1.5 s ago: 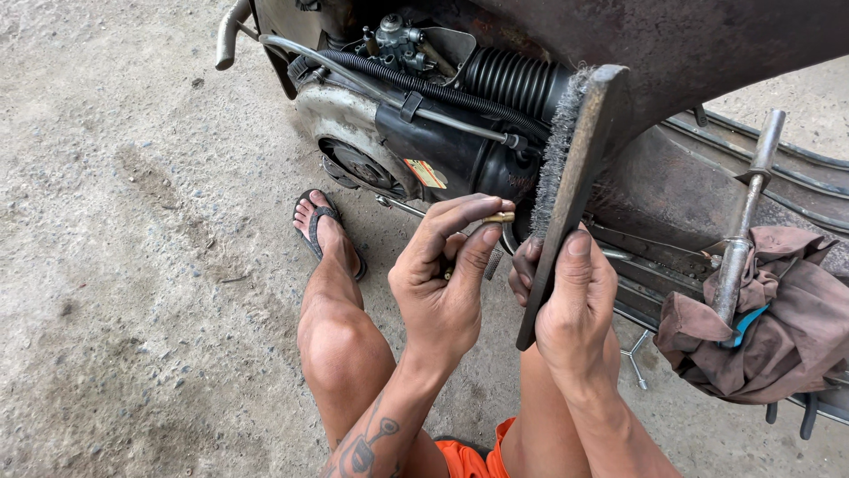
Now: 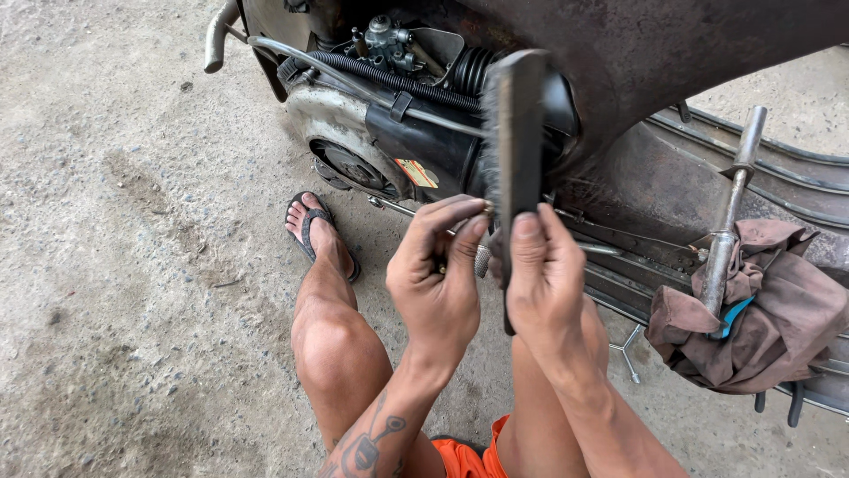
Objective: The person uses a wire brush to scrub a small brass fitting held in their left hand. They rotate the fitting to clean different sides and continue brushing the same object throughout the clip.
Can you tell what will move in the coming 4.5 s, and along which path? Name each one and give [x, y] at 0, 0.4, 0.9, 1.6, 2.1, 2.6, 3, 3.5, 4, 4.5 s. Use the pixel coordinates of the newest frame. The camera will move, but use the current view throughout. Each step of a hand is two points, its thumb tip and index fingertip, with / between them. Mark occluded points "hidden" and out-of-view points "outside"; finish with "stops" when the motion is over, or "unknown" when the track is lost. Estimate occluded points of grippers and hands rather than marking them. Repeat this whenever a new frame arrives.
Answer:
wire brush with wooden handle: [515, 173] [546, 176] [512, 173] [493, 192] [523, 172] [491, 197] [573, 185] [623, 173] [632, 184] [604, 185]
small brass fitting: [484, 207] [491, 212] [480, 208] [457, 201] [484, 212] [451, 199] [479, 225] [515, 236] [513, 229] [520, 227]
left hand: [480, 215]/[479, 205] [485, 215]/[484, 204] [471, 213]/[470, 206] [442, 207]/[440, 198] [475, 217]/[474, 208] [440, 206]/[435, 193] [463, 212]/[479, 214] [513, 231]/[516, 225] [504, 227]/[515, 208] [512, 231]/[517, 205]
right hand: [525, 213]/[496, 237] [552, 219]/[515, 243] [525, 219]/[496, 242] [511, 231]/[490, 259] [524, 221]/[499, 241] [509, 227]/[482, 254] [505, 241]/[517, 246] [536, 221]/[519, 229] [527, 230]/[521, 228] [529, 228]/[517, 229]

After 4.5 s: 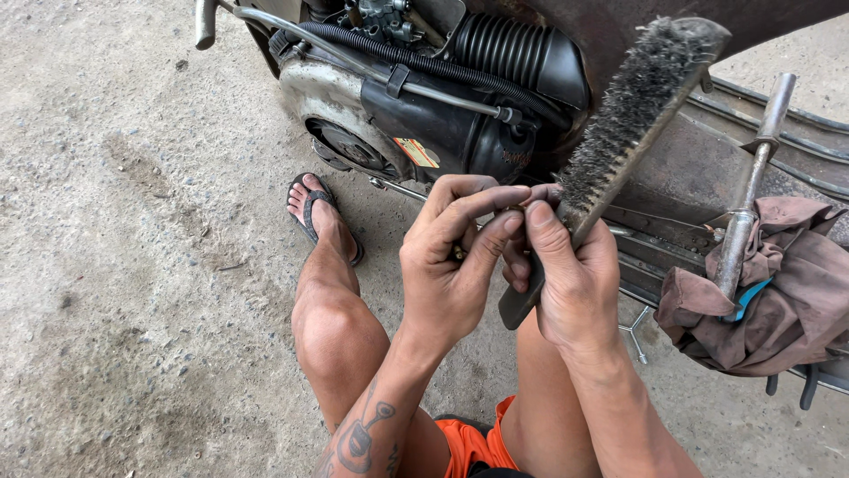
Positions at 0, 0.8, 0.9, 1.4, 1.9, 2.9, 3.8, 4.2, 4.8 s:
wire brush with wooden handle: [614, 159] [550, 156] [529, 158] [481, 191] [466, 197] [531, 172] [572, 159] [537, 152] [600, 163]
small brass fitting: [521, 207] [481, 225] [477, 227] [459, 235] [450, 233] [482, 218] [486, 208] [492, 204] [487, 233]
left hand: [512, 212]/[517, 184] [485, 191]/[506, 173] [472, 184]/[506, 170] [415, 194]/[453, 190] [412, 178]/[473, 147] [410, 178]/[451, 209] [468, 209]/[491, 225] [470, 213]/[491, 220] [472, 226]/[506, 235]
right hand: [532, 207]/[520, 209] [500, 207]/[507, 195] [488, 207]/[493, 193] [481, 218]/[486, 209] [468, 235]/[476, 217] [500, 226]/[500, 212] [520, 214]/[517, 205] [542, 217]/[518, 194] [570, 249]/[524, 211]

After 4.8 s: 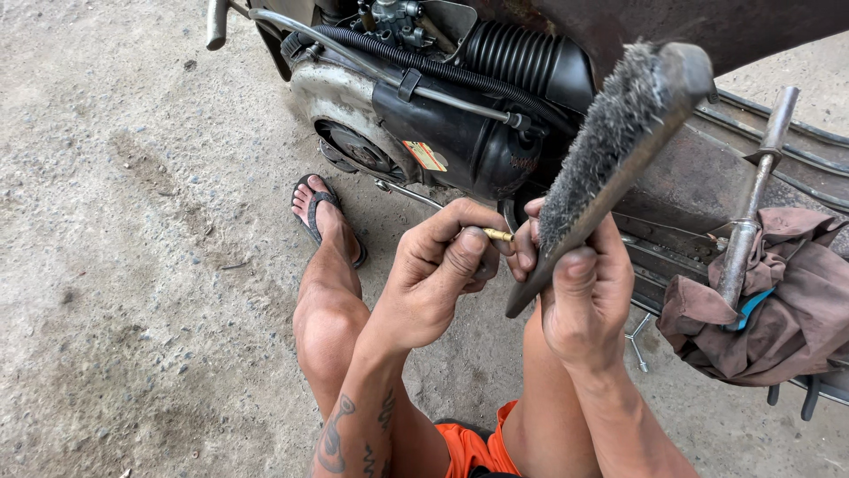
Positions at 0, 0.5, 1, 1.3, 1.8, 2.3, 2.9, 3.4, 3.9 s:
wire brush with wooden handle: [609, 169] [606, 172] [589, 170] [571, 164] [537, 165] [533, 170] [546, 167] [531, 173] [537, 170]
small brass fitting: [496, 235] [513, 240] [507, 230] [505, 224] [493, 224] [492, 223] [501, 228] [489, 235] [499, 229]
left hand: [481, 228]/[514, 238] [502, 234]/[534, 239] [492, 221]/[520, 227] [487, 219]/[508, 222] [477, 221]/[489, 260] [478, 223]/[499, 222] [487, 228]/[506, 236] [471, 216]/[481, 278] [499, 227]/[518, 242]
right hand: [578, 252]/[532, 215] [561, 266]/[546, 216] [546, 259]/[547, 218] [537, 245]/[543, 219] [533, 238]/[523, 212] [539, 232]/[512, 209] [543, 230]/[516, 204] [537, 248]/[515, 219] [544, 240]/[504, 216]

